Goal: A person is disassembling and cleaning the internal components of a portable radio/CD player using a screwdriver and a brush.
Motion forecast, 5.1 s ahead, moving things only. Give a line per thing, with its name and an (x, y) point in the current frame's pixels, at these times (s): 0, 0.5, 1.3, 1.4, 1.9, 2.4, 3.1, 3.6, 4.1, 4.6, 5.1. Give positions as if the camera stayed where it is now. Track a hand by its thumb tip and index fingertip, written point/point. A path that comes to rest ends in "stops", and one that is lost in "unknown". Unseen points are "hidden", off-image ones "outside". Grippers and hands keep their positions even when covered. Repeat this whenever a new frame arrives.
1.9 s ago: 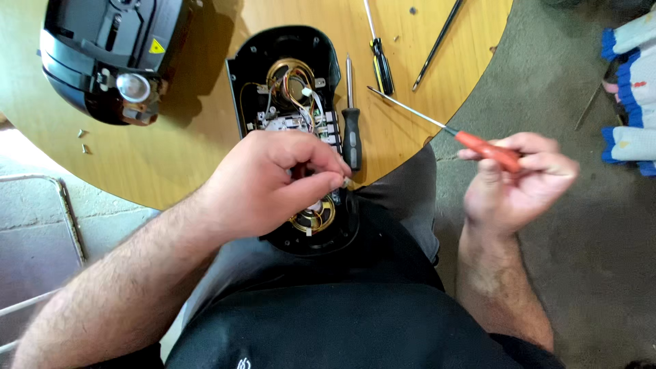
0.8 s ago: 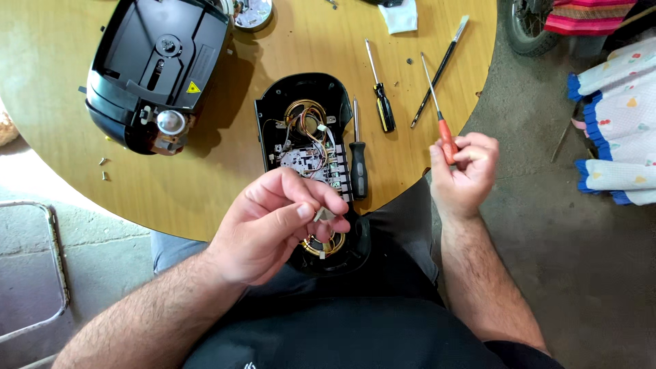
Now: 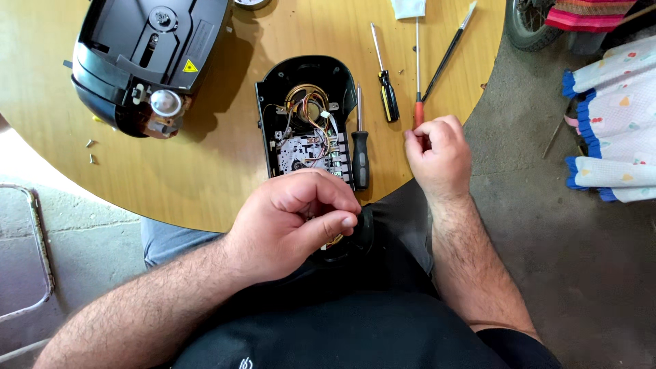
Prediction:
red-handled screwdriver: (418, 97) (404, 96) stops
small metal bracket with screw: (349, 218) (365, 224) (375, 251) (376, 252) (370, 254) (365, 250) (363, 252) (359, 247) (360, 249) (356, 247) (359, 253)
left hand: (353, 218)/(350, 215) (371, 239)/(362, 215) (369, 260)/(370, 253) (366, 259)/(368, 255) (359, 258)/(361, 256) (357, 257)/(357, 255) (350, 257)/(358, 252) (349, 247)/(352, 249) (350, 253)/(353, 251) (354, 253)/(347, 247) (350, 256)/(354, 254)
right hand: (411, 132)/(420, 136) (393, 239)/(393, 228) (383, 257)/(390, 243) (380, 255)/(386, 242) (382, 260)/(377, 248) (371, 254)/(370, 253) (368, 252)/(374, 253) (369, 262)/(365, 242) (372, 255)/(369, 251) (361, 250)/(367, 243) (366, 252)/(374, 259)

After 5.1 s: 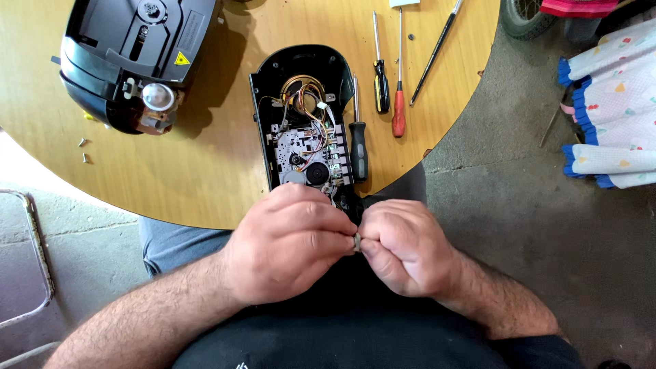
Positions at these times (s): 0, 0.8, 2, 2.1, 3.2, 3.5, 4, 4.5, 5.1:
left hand: (347, 245)/(351, 244) (351, 247)/(351, 243) (265, 250)/(280, 174) (262, 248)/(279, 174) (264, 249)/(279, 173) stops
right hand: (364, 241)/(372, 248) (367, 251)/(366, 232) (360, 215)/(363, 210) (360, 214)/(365, 211) (361, 213)/(370, 211) (363, 214)/(369, 207) (362, 213)/(368, 210) (361, 212)/(368, 208) (358, 207)/(367, 210)

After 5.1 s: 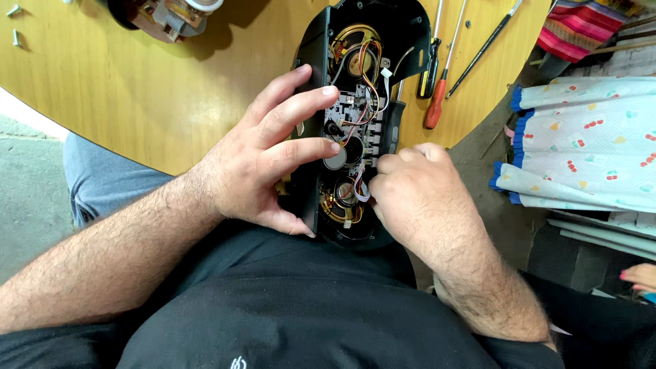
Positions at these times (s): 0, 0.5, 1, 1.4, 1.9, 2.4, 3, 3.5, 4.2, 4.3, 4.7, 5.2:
red-handled screwdriver: (444, 74) (444, 74) (444, 74) (444, 74) (444, 74) (458, 68) (545, 92) (576, 296) (480, 234) (477, 232) (465, 227) (457, 231)
open black radio housing with speakers and cassette mechanism: (354, 124) (354, 123) (354, 124) (358, 126) (357, 125) (365, 122) (370, 121) (363, 124) (358, 127) stops
right hand: (377, 195)/(385, 200) (380, 202)/(388, 202) (378, 203)/(386, 196) (368, 199)/(376, 198) (426, 124)/(438, 103) (446, 107)/(439, 90) (546, 129)/(575, 122) (623, 351)/(589, 310) (502, 271)/(512, 237) (500, 269)/(510, 234) (483, 264)/(497, 230) (530, 294)/(504, 259)

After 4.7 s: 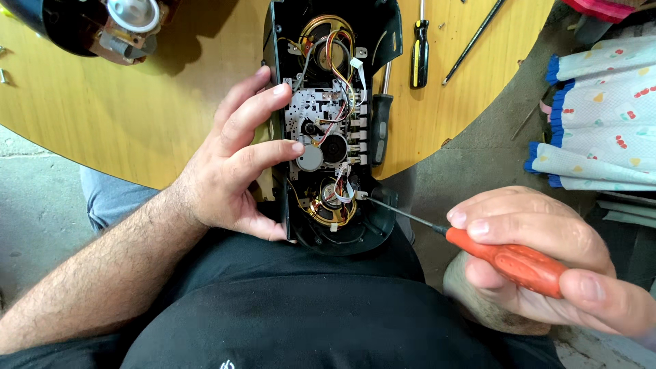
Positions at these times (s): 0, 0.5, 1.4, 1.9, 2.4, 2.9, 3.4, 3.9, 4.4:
red-handled screwdriver: (443, 231) (427, 238) (425, 249) (424, 247) (422, 249) (419, 250) (418, 241) (419, 250) (419, 243)
right hand: (471, 270)/(485, 231) (520, 306)/(487, 267) (449, 307)/(520, 330) (504, 315)/(484, 279) (503, 327)/(481, 283) (462, 315)/(497, 309) (481, 312)/(478, 242) (503, 317)/(462, 262) (470, 324)/(504, 279)

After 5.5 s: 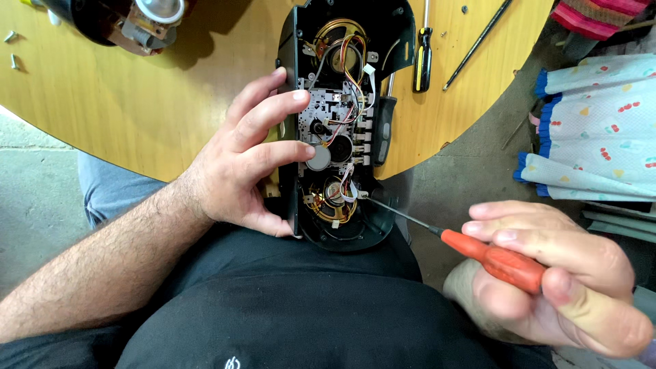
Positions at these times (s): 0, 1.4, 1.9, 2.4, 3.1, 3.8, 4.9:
red-handled screwdriver: (439, 233) (422, 245) (459, 259) (489, 271) (450, 240) (431, 247) (429, 246)
open black radio housing with speakers and cassette mechanism: (335, 126) (338, 126) (347, 122) (352, 119) (349, 122) (340, 126) (338, 124)
right hand: (502, 305)/(563, 283) (456, 306)/(516, 312) unknown

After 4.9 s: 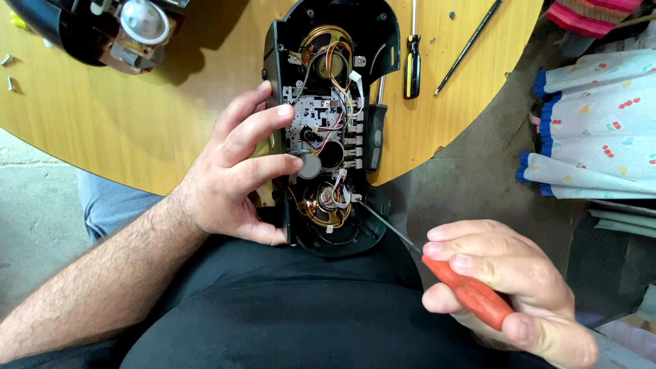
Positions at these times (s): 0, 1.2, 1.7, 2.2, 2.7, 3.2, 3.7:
red-handled screwdriver: (418, 252) (412, 251) (449, 262) (583, 164) (517, 51) (571, 101) (598, 218)
open black radio housing with speakers and cassette mechanism: (325, 132) (325, 132) (327, 130) (334, 131) (332, 130) (343, 137) (345, 142)
left hand: (286, 246)/(300, 163) (287, 246)/(302, 166) (287, 245)/(293, 156) (291, 245)/(300, 150) (288, 249)/(297, 144) (299, 213)/(306, 133) (399, 191)/(403, 146)
right hand: (449, 307)/(484, 299) (477, 314)/(441, 267) (495, 320)/(519, 293) (625, 208)/outside (543, 61)/(597, 68) (641, 119)/outside outside

